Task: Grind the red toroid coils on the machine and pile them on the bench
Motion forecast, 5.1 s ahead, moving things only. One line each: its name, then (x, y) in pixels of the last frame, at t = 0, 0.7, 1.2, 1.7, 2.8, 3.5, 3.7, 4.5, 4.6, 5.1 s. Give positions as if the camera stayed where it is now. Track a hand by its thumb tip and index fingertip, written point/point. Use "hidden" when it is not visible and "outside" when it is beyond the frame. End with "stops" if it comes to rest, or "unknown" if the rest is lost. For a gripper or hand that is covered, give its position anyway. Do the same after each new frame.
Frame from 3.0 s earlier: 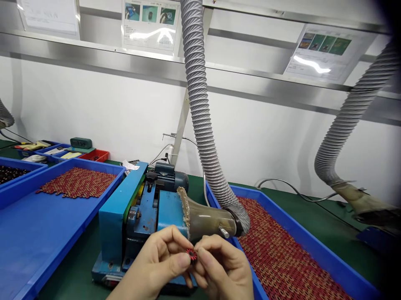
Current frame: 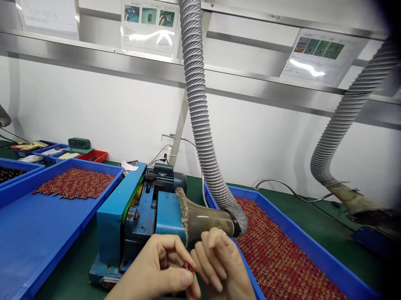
red toroid coil: (188, 267) (178, 259) (172, 254) (171, 258) hidden (174, 262) (173, 260) hidden hidden hidden
left hand: (202, 273)/(189, 267) (199, 260)/(192, 266) (182, 247)/(187, 260) (182, 246)/(188, 264) (176, 249)/(187, 259) (174, 246)/(184, 260) (176, 248)/(187, 263) (178, 249)/(189, 257) (176, 248)/(187, 258) (178, 250)/(189, 262)
right hand: (216, 234)/(206, 253) (193, 261)/(193, 265) unknown

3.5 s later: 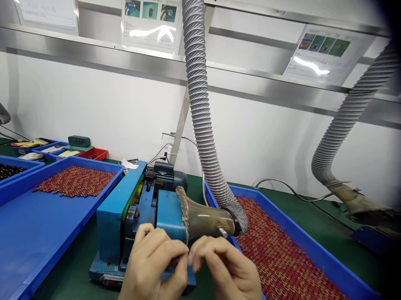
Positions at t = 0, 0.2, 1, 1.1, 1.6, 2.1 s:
right hand: (203, 247)/(198, 265) (193, 254)/(187, 256) (198, 239)/(194, 271) (203, 242)/(197, 271) (198, 241)/(195, 271) (196, 242)/(192, 267)

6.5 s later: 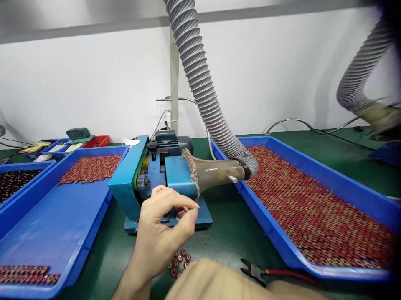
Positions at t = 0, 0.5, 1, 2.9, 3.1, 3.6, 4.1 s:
red toroid coil: (182, 214) (179, 212) (173, 207) (198, 188) (191, 192) (182, 191) (188, 189)
left hand: (191, 207)/(199, 215) (188, 205)/(196, 214) (182, 201)/(188, 212) unknown

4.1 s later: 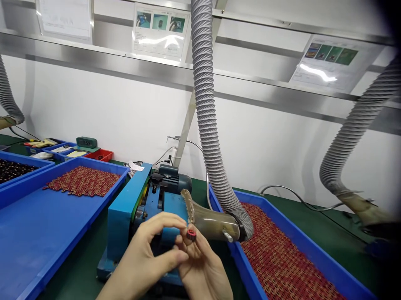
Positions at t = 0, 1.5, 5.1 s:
red toroid coil: (191, 234) (179, 244) hidden
left hand: (183, 245)/(187, 230) (181, 256)/(188, 247) unknown
right hand: (195, 233)/(191, 226) (169, 245)/(179, 230) (22, 256)/(14, 255)

